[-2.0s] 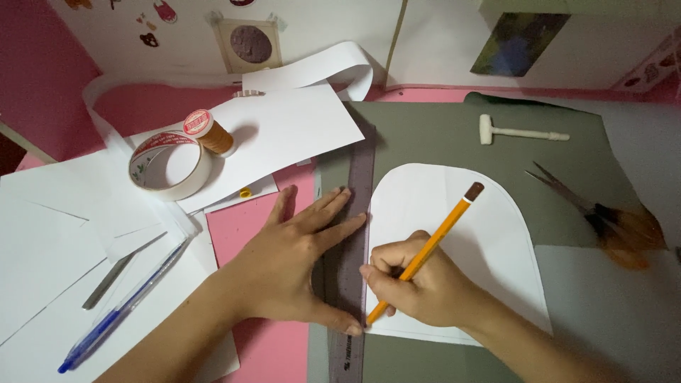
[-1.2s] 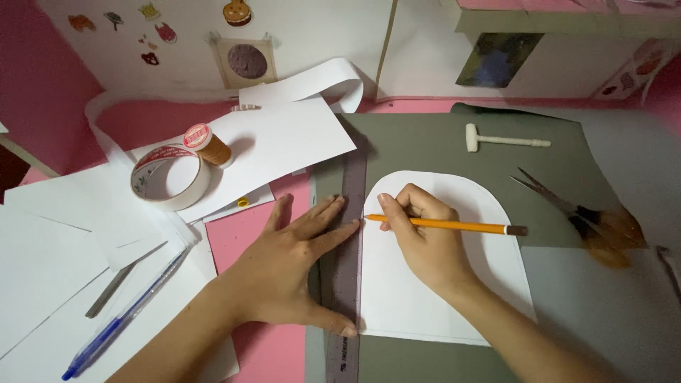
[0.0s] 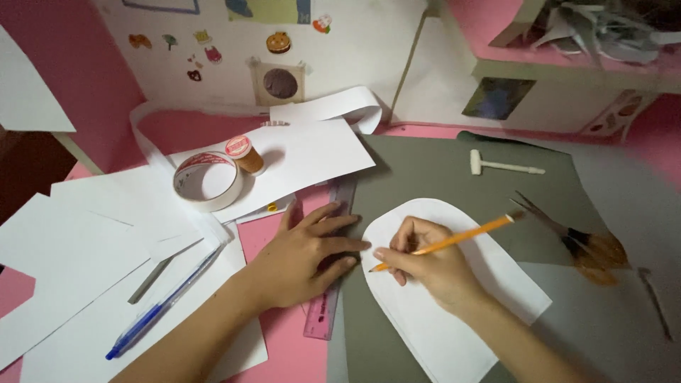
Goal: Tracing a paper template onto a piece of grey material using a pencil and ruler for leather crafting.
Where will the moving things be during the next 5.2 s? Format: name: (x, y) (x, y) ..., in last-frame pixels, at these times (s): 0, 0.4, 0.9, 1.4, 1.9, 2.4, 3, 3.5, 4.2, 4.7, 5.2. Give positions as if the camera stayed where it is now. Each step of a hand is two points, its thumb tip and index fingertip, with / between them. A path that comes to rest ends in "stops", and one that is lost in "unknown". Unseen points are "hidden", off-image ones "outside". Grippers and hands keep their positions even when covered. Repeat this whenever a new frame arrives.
left hand: (353, 262)/(368, 246) (367, 273)/(367, 244) (367, 273)/(367, 246) (367, 273)/(366, 247) (366, 272)/(365, 248) (366, 272)/(365, 247) (365, 272)/(366, 248) (367, 273)/(366, 248) (360, 263)/(365, 249) stops
right hand: (376, 253)/(405, 255) (381, 260)/(419, 269) (382, 262)/(416, 273) (382, 256)/(412, 272) (380, 252)/(410, 267) stops

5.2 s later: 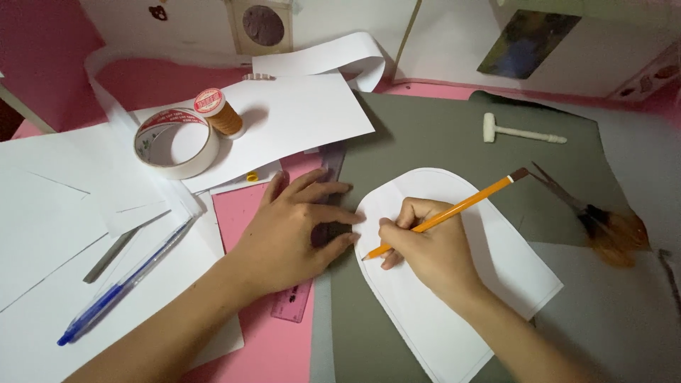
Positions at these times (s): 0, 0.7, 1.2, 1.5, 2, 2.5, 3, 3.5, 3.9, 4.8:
orange pencil: (445, 214) (444, 213) (446, 211) (445, 209) (446, 206) (445, 198) (439, 193) (438, 190) (440, 189) (444, 187)
left hand: (354, 239)/(362, 224) (354, 238)/(362, 224) (354, 238)/(362, 223) (347, 235)/(361, 223) (345, 236)/(361, 221) (344, 239)/(360, 214) (353, 247)/(359, 215) (356, 248)/(354, 211) stops
right hand: (381, 225)/(410, 243) (383, 226)/(407, 243) (378, 211)/(408, 233) (376, 208)/(409, 232) (375, 201)/(409, 226) (375, 193)/(412, 217) (375, 198)/(404, 217) (374, 196)/(403, 215) (376, 192)/(403, 212) (379, 182)/(405, 205)

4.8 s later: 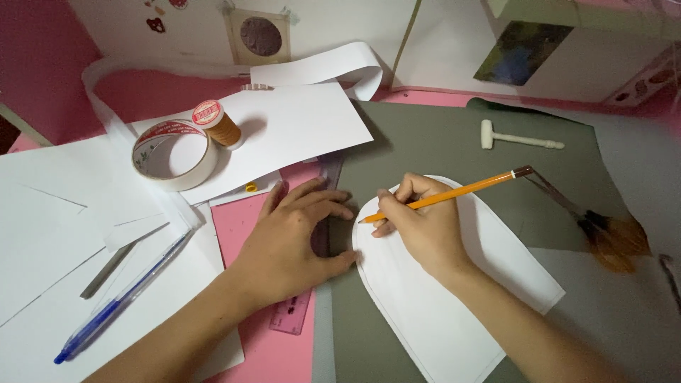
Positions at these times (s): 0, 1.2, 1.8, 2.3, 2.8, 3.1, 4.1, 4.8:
orange pencil: (445, 196) (458, 200) (545, 184) (504, 203) (492, 197) (487, 196) (481, 201) (491, 203)
rounded white paper template: (450, 274) (450, 274) (446, 278) (468, 283) (464, 277) stops
left hand: (358, 261)/(351, 220) (360, 260)/(351, 220) (355, 260)/(359, 223) (393, 315)/(372, 292) (379, 295)/(353, 231) (378, 294)/(355, 227) (379, 293)/(354, 230) (378, 292)/(364, 222)
right hand: (380, 192)/(406, 215) (390, 184)/(414, 208) (506, 126)/(467, 157) (478, 154)/(447, 179) (421, 177)/(452, 193) (421, 176)/(450, 199) (417, 185)/(443, 207) (426, 175)/(452, 201)

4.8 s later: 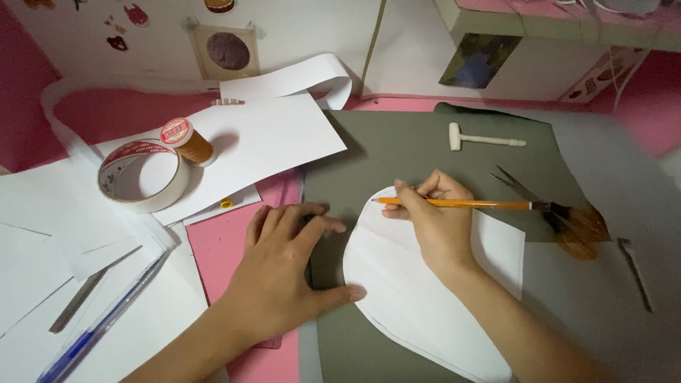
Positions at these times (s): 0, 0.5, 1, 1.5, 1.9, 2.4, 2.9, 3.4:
orange pencil: (460, 203) (451, 202) (449, 203) (448, 204) (447, 206) (446, 209) (443, 210) (441, 214)
left hand: (359, 298)/(341, 230) (360, 295)/(354, 237) stops
right hand: (397, 180)/(423, 203) (394, 189)/(420, 208) (393, 194)/(417, 211) (386, 195)/(414, 215) (386, 196)/(412, 216) (382, 201)/(409, 217) (380, 202)/(409, 223) (374, 208)/(403, 228)

